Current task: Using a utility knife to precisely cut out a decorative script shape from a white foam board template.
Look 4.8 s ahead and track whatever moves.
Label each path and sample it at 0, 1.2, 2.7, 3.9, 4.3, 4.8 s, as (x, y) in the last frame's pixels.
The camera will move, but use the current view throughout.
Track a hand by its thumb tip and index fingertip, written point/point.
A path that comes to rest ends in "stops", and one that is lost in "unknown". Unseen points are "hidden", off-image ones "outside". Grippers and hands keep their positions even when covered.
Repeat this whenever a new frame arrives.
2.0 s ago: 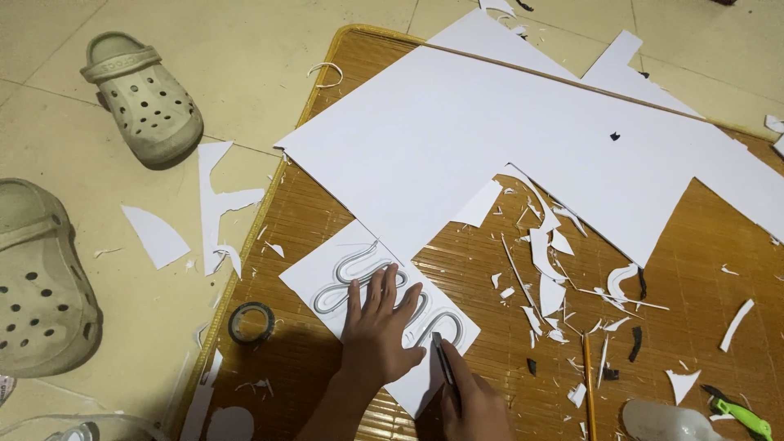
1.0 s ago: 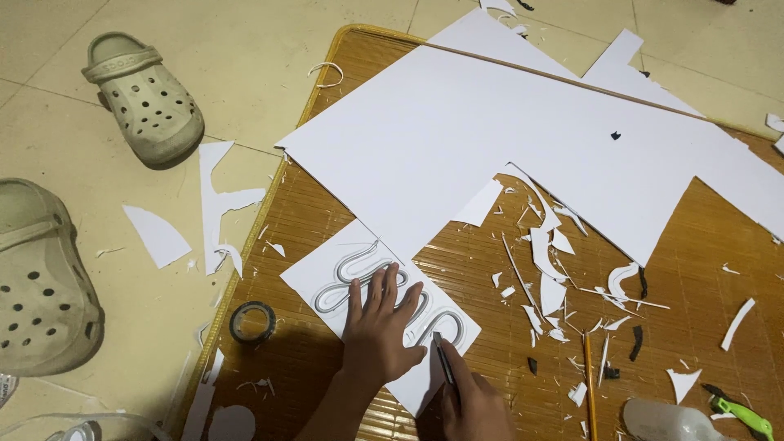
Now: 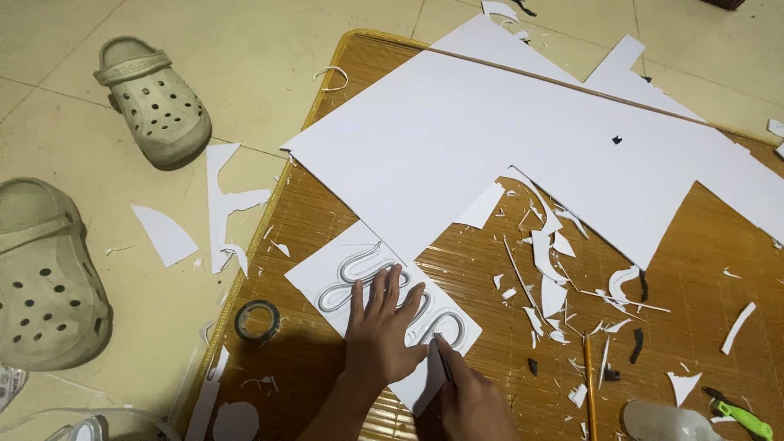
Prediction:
right hand: (453, 389)/(442, 341) (451, 390)/(441, 344) (450, 389)/(443, 347) (465, 399)/(455, 348) (458, 394)/(448, 345) (456, 394)/(447, 345)

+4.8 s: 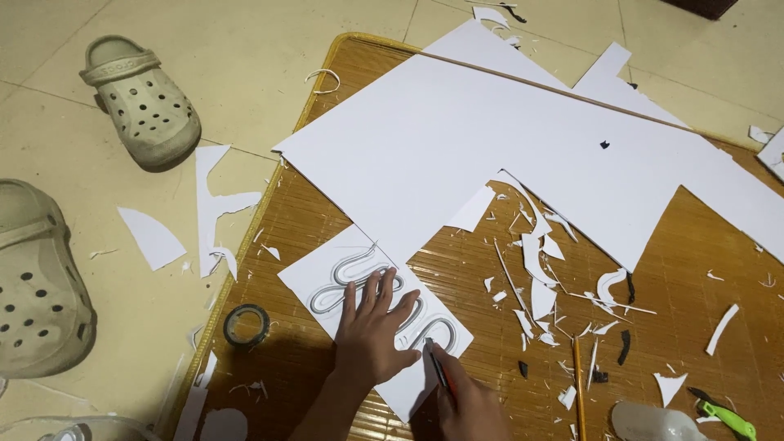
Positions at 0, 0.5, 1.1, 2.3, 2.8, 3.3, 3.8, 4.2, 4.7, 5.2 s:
white foam board with gray script lettering: (376, 318) (376, 318) (376, 318) (377, 324) (371, 333) (344, 330) (378, 309) (399, 309) (410, 309) (414, 309)
orange and black utility knife: (440, 370) (434, 367) (438, 371) (442, 377) (474, 361) (415, 341) (448, 319) (466, 334) (446, 388) (445, 390)
left hand: (415, 356)/(413, 295) (419, 353)/(413, 294) (412, 356)/(411, 294) (409, 362)/(411, 297) (391, 375)/(407, 315) (359, 362)/(376, 351) (365, 383)/(383, 314) (388, 373)/(380, 309) (405, 371)/(409, 304) (412, 374)/(418, 318)
right hand: (447, 398)/(438, 349) (439, 395)/(429, 344) (446, 395)/(433, 350) (448, 404)/(439, 358) (468, 383)/(481, 344) (401, 379)/(414, 349) (427, 352)/(436, 332) (449, 354)/(462, 342) (441, 405)/(450, 366) (443, 410)/(449, 370)

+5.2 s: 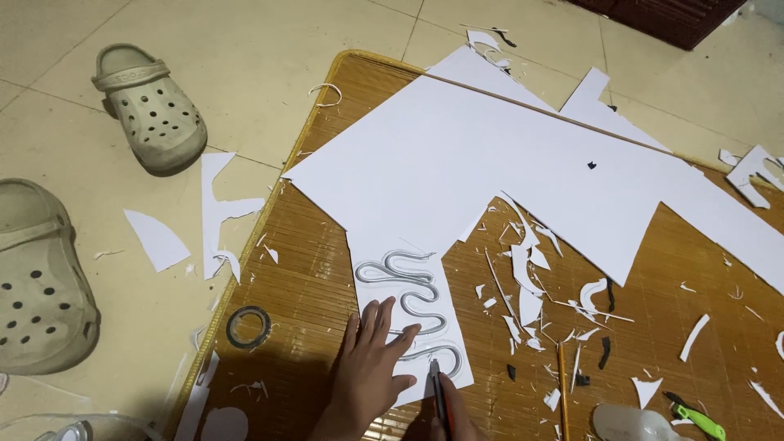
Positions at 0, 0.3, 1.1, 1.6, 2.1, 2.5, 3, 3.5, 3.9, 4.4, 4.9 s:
white foam board with gray script lettering: (412, 317) (412, 317) (412, 317) (412, 317) (412, 317) (412, 317) (412, 317) (412, 317) (413, 318) (422, 304) (424, 301)
orange and black utility knife: (440, 397) (439, 396) (438, 394) (439, 392) (440, 393) (440, 397) (442, 399) (443, 404) (442, 401) (452, 395) (499, 349)
left hand: (410, 381)/(415, 327) (410, 381)/(414, 327) (407, 379)/(413, 327) (409, 377)/(413, 325) (409, 377)/(413, 325) (409, 379)/(413, 328) (407, 379)/(414, 327) (408, 378)/(415, 327) (405, 370)/(415, 328) (399, 346)/(417, 322) (379, 343)/(417, 324)
right hand: (438, 417)/(444, 378) (437, 419)/(441, 378) (445, 425)/(439, 369) (440, 419)/(439, 373) (447, 426)/(438, 373) (448, 424)/(437, 377) (449, 426)/(439, 381) (444, 421)/(436, 386) (448, 425)/(439, 382) (446, 410)/(444, 391) (473, 354)/(471, 366)

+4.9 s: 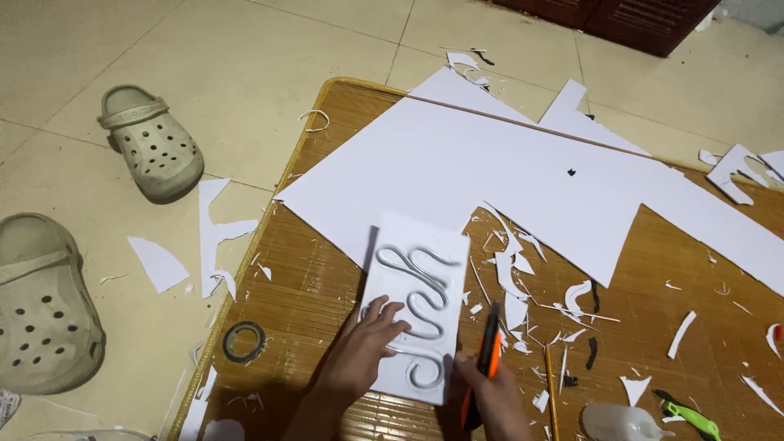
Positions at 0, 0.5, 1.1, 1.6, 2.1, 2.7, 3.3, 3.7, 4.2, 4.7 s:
white foam board with gray script lettering: (412, 307) (431, 322) (436, 317) stops
orange and black utility knife: (488, 353) (475, 355) (424, 398) (424, 400) (418, 397) (417, 398) (419, 397) stops
left hand: (367, 349)/(405, 330) (396, 345)/(401, 305) (402, 355)/(404, 307) stops
right hand: (462, 359)/(461, 371) (449, 378)/(459, 376) (423, 423)/(433, 386) (427, 430)/(433, 387) (420, 432)/(421, 385) (421, 434)/(420, 385) (429, 431)/(420, 384) (425, 428)/(420, 386) (418, 427)/(413, 388) (430, 439)/(417, 385)

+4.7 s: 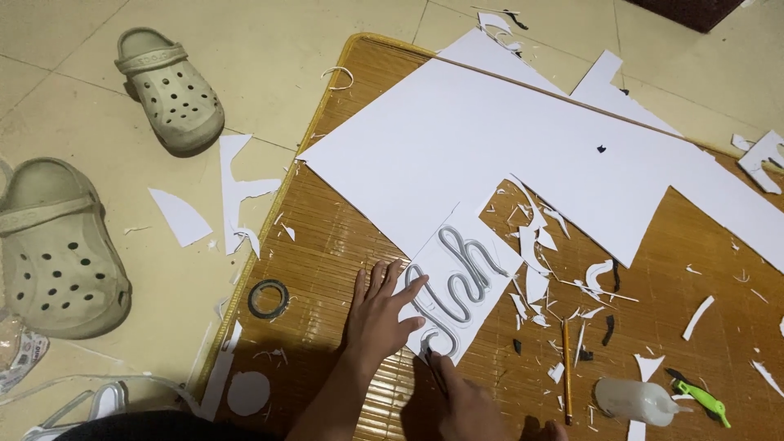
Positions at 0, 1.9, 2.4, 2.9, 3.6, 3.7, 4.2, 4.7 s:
white foam board with gray script lettering: (456, 287) (456, 287) (456, 287) (456, 287) (441, 276) stops
orange and black utility knife: (437, 371) (441, 386) (439, 383) (431, 375) (411, 355) (410, 354) (412, 346) (411, 346)
right hand: (444, 405)/(433, 354) (448, 412)/(442, 376) (446, 409)/(438, 374) (428, 398)/(428, 359) (406, 369)/(411, 346) (399, 367)/(408, 346) (409, 364)/(409, 338) (417, 371)/(408, 337)

